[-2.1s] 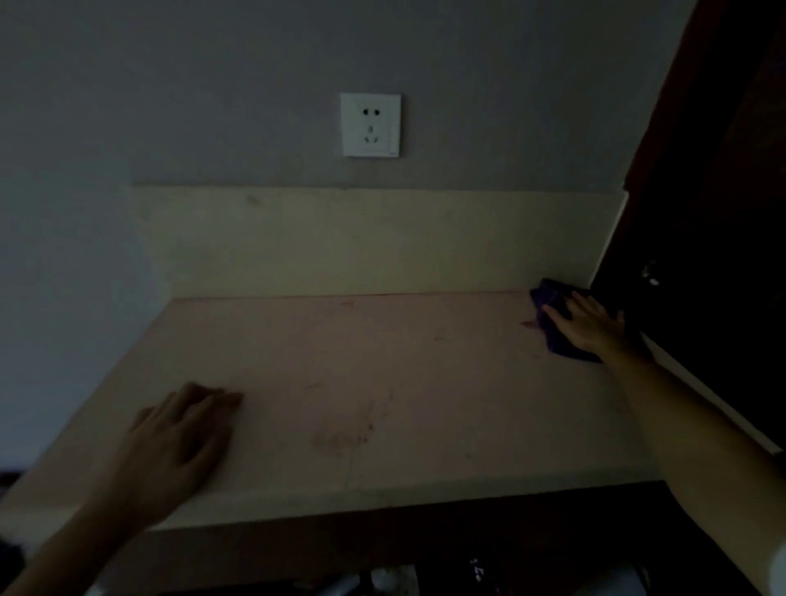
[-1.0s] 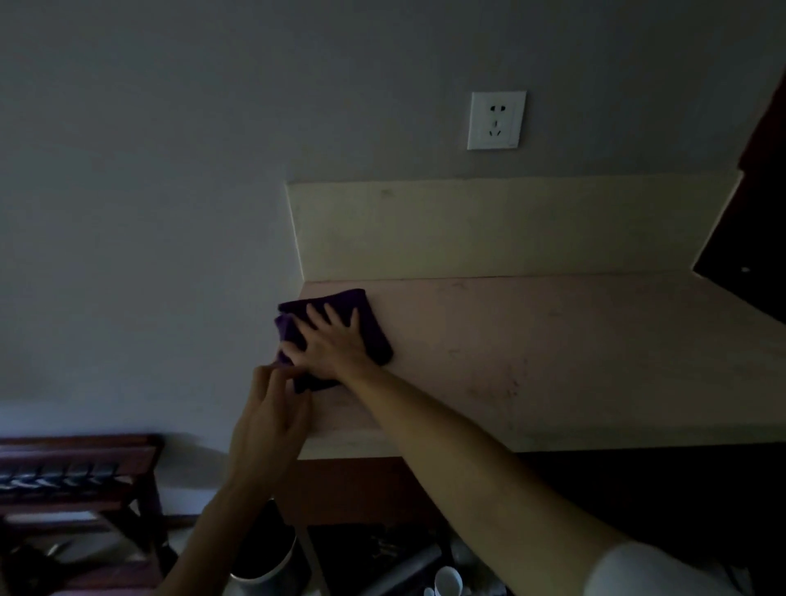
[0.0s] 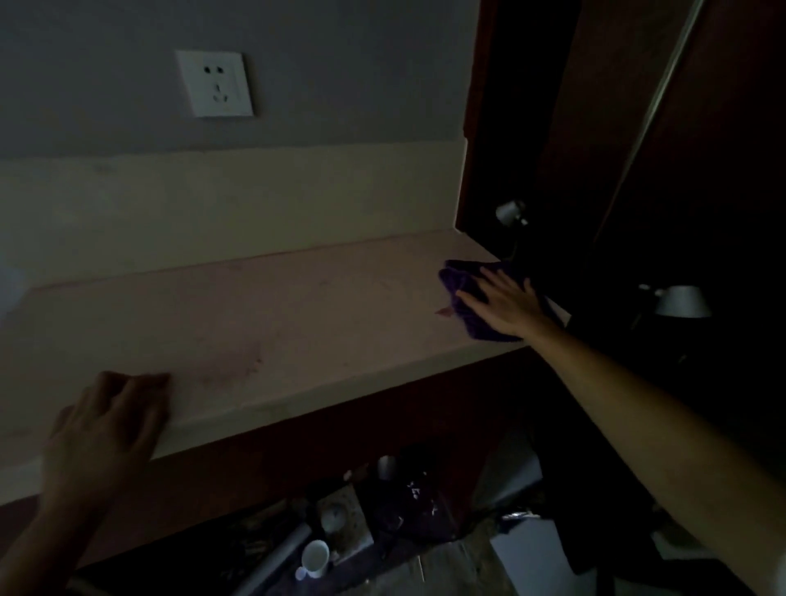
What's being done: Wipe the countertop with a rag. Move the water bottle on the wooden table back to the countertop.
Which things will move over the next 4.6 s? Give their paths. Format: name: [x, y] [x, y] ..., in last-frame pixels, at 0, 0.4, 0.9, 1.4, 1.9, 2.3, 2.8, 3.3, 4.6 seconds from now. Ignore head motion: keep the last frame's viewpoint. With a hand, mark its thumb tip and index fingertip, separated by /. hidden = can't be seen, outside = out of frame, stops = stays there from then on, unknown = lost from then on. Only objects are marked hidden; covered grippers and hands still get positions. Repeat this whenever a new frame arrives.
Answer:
purple rag: [489, 299] [448, 319] outside [37, 403] [474, 296] [493, 290] [521, 300] hidden hidden
left hand: [157, 396]/[160, 381] [140, 409]/[149, 389] outside [2, 415]/[6, 386] [354, 350]/[344, 322] [361, 347]/[354, 325] [313, 393]/[307, 373] outside unknown
right hand: [460, 294]/[471, 276] [406, 316]/[424, 295] outside outside/[10, 376] [440, 294]/[443, 276] [466, 293]/[463, 274] [414, 380]/[403, 368] outside outside

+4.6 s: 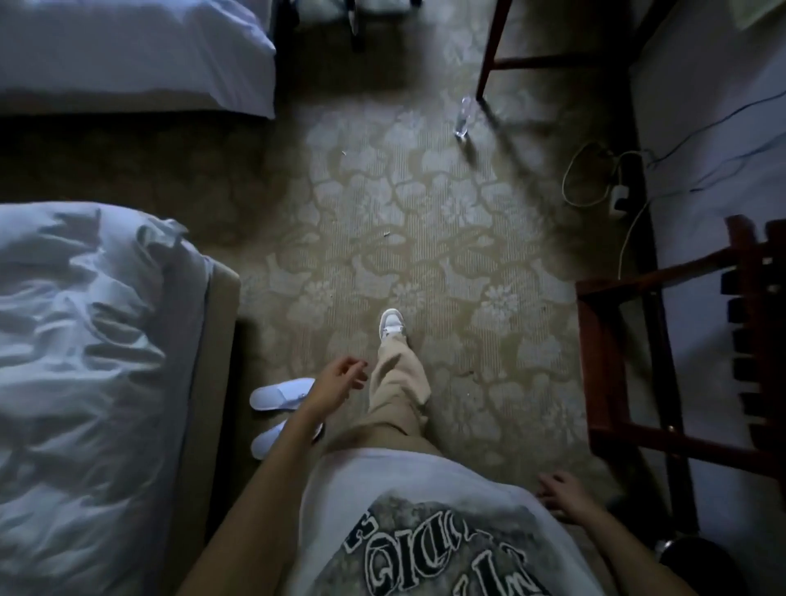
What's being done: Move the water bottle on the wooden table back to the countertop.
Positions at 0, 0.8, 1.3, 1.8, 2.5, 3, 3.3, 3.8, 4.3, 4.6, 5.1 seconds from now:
blue-capped water bottle: hidden outside outside outside outside outside outside outside [422, 221] [402, 457] outside
white-capped clear water bottle: hidden outside outside outside outside outside outside outside [540, 233] [532, 485] outside
left hand: [360, 367]/[366, 374] [357, 35]/[359, 45] unknown
right hand: [541, 483]/[541, 494] [518, 113]/[519, 106] outside outside outside outside outside outside/[392, 29] [453, 223]/[421, 260] [426, 480]/[386, 491] outside

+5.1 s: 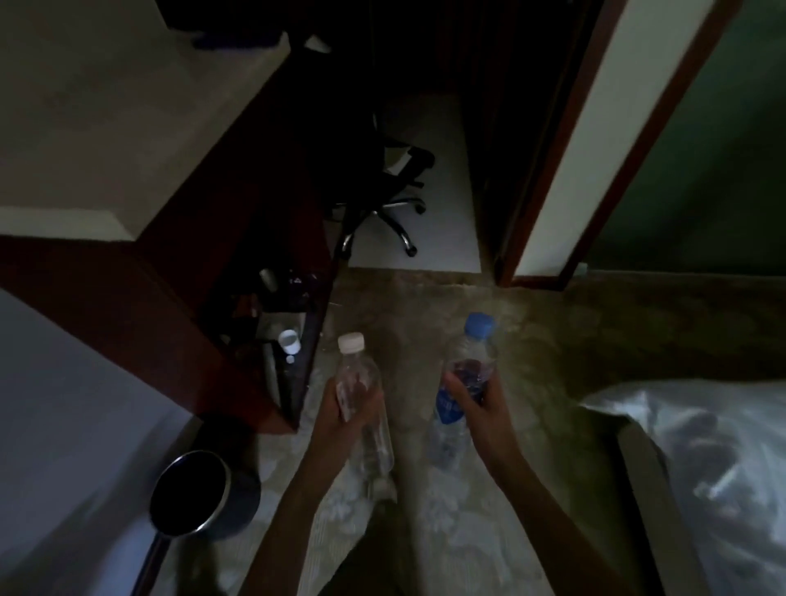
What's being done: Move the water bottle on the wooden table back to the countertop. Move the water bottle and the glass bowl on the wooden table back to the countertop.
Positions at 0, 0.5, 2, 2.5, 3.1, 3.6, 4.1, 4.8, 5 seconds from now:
blue-capped water bottle: [461, 391] [409, 136] outside outside outside hidden hidden hidden hidden
white-capped clear water bottle: [364, 408] [348, 148] outside outside outside hidden hidden hidden hidden
left hand: [375, 396]/[368, 375] [356, 137]/[345, 137] outside [154, 1]/outside outside [376, 228]/[380, 226] [461, 313]/[460, 306] outside/[449, 582] outside
right hand: [447, 384]/[454, 372] [398, 134]/[410, 130] outside outside outside [349, 205]/[348, 201] [348, 292]/[349, 289] [263, 566]/[267, 558] outside

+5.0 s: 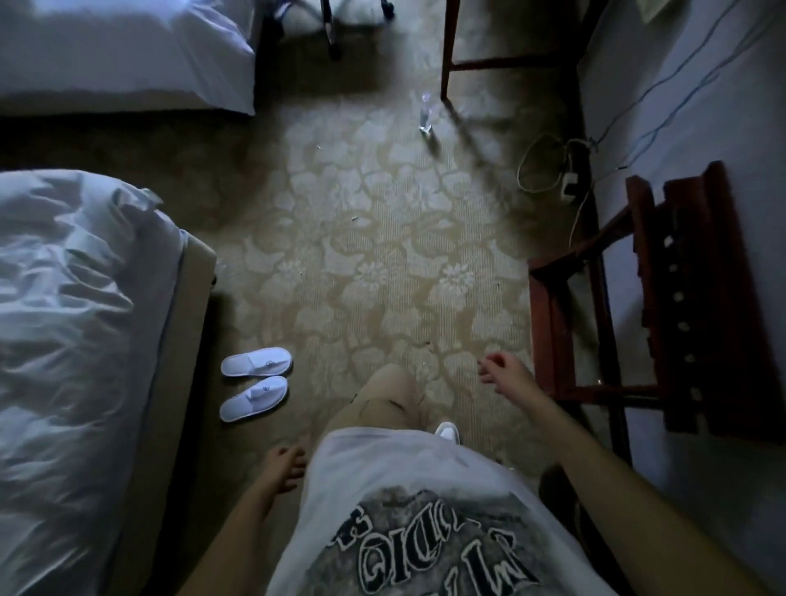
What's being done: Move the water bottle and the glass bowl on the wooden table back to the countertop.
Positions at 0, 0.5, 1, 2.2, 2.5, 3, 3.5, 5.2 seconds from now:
left hand: [300, 456]/[302, 466] [323, 148]/[324, 157] [294, 79]/[294, 75] outside outside outside outside outside
right hand: [480, 361]/[481, 365] [499, 238]/[498, 245] [431, 32]/[431, 30] outside outside outside outside outside

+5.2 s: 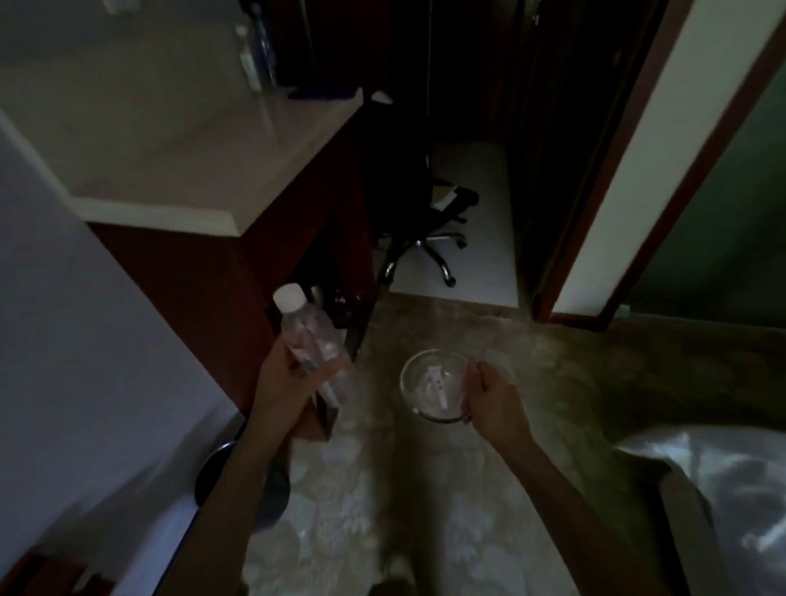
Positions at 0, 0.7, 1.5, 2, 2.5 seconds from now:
white-capped clear water bottle: [314, 347] [299, 74] [240, 69] stops
glass bowl with a small tube: [437, 386] [371, 119] [309, 80] [297, 81] [237, 94]
left hand: [342, 365]/[321, 343] [315, 78]/[296, 73] [258, 79]/[237, 75] [245, 73]/[230, 79] [233, 94]/[230, 97]
right hand: [472, 364]/[464, 387] [386, 111]/[387, 124] [312, 74]/[317, 81] [297, 73]/[301, 80] [243, 90]/[246, 104]

